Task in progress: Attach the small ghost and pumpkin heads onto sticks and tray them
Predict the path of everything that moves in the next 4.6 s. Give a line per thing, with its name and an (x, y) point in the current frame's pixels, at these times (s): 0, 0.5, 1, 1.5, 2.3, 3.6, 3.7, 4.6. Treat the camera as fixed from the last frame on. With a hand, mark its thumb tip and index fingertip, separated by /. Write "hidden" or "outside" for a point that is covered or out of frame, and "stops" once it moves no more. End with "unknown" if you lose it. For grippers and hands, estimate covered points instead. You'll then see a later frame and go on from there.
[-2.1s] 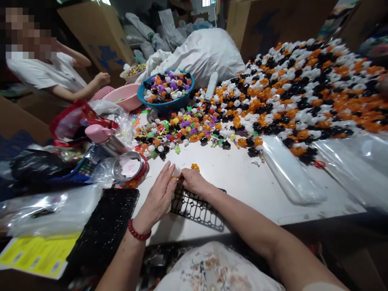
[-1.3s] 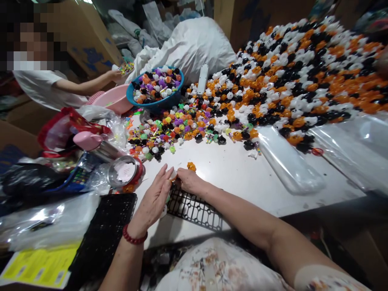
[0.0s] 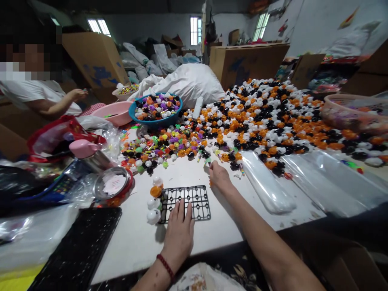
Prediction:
left hand: (190, 219)/(191, 204) (177, 237)/(181, 223) (171, 235)/(175, 223) (170, 236)/(176, 227) (177, 217)/(172, 199) (166, 214)/(166, 199) (165, 215)/(165, 199) (159, 207)/(165, 189)

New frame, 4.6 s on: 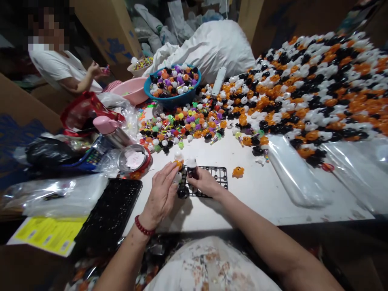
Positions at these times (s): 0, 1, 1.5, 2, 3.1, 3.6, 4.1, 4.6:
white ghost head on stick: (190, 163) (191, 171) (189, 174) (187, 176) stops
black ghost head on stick: hidden hidden hidden (199, 155) (189, 165) (192, 167) (189, 167) (187, 166)
left hand: (176, 184)/(181, 168) (186, 187)/(191, 171) (188, 186)/(192, 173) (186, 183)/(191, 170) (188, 178)/(191, 160) (191, 172)/(195, 160) (189, 171)/(193, 160) (183, 165)/(187, 154)
right hand: (188, 180)/(186, 175) (194, 172)/(187, 169) (214, 145)/(215, 143) (202, 167)/(201, 167) (192, 172)/(187, 170) (192, 170)/(188, 169) (194, 168)/(190, 166) (214, 141)/(210, 137)

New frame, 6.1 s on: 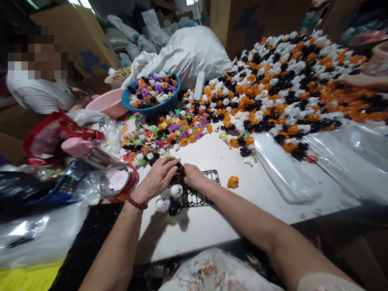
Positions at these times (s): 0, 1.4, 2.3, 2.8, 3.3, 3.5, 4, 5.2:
black ghost head on stick: (179, 169) (160, 173) stops
white ghost head on stick: hidden hidden hidden (197, 186) (181, 196) (177, 199) (178, 198) (175, 203)
right hand: (182, 174)/(181, 174) (225, 144)/(224, 139) (201, 173)/(202, 167) (194, 198)/(197, 196) (181, 207)/(181, 207) stops

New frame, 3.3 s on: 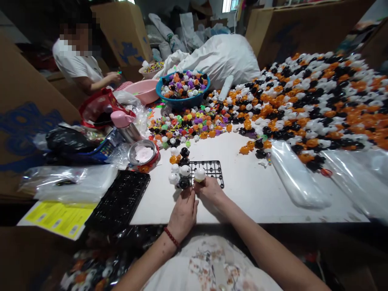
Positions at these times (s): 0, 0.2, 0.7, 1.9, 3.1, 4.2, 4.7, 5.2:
left hand: (197, 202)/(197, 189) (196, 201)/(197, 188) (196, 202)/(198, 189) (192, 201)/(197, 187) (182, 192)/(189, 180) (194, 179)/(199, 161) (188, 169)/(195, 158) (191, 170)/(201, 156)

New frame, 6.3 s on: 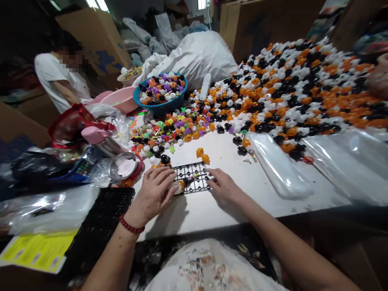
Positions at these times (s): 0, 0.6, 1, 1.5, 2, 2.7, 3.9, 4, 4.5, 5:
orange pumpkin head on stick: (181, 185) (178, 177) (179, 178) (180, 180) (180, 181) (177, 182) hidden hidden hidden hidden
black head on purple stick: hidden hidden hidden hidden hidden hidden (191, 146) (187, 150) (186, 157) (179, 167)
left hand: (175, 186)/(180, 176) (174, 189)/(180, 172) (174, 189)/(176, 167) (175, 188)/(178, 168) (176, 188)/(181, 173) (174, 187)/(178, 181) stops
right hand: (210, 177)/(205, 169) (184, 174)/(182, 173) (177, 174)/(174, 174) (178, 179)/(173, 181) (184, 183)/(179, 185) (193, 160)/(191, 160) (187, 163)/(188, 162) (186, 166)/(188, 165) (186, 172)/(190, 170) (178, 181)/(177, 177)

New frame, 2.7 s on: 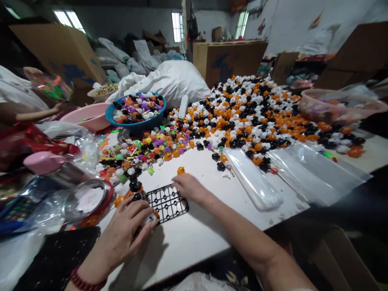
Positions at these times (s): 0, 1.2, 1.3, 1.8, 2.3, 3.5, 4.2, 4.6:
orange pumpkin head: (187, 179) (187, 179) (187, 179) (187, 179) (187, 179) (187, 179) (189, 193) (194, 195)
black head on purple stick: hidden (167, 172) (163, 177) (163, 183) (158, 195) (157, 209) (149, 203) (149, 203)
left hand: (152, 222)/(156, 212) (151, 224)/(155, 216) (151, 224)/(155, 216) (152, 225)/(156, 215) (152, 224)/(157, 213) (158, 219)/(159, 201) (193, 202)/(187, 192) (193, 195)/(191, 186)
right hand: (174, 184)/(172, 183) (167, 189)/(169, 186) (166, 192)/(169, 190) (167, 198)/(171, 195) (157, 210)/(157, 205) (158, 211)/(155, 211) (193, 196)/(189, 193) unknown

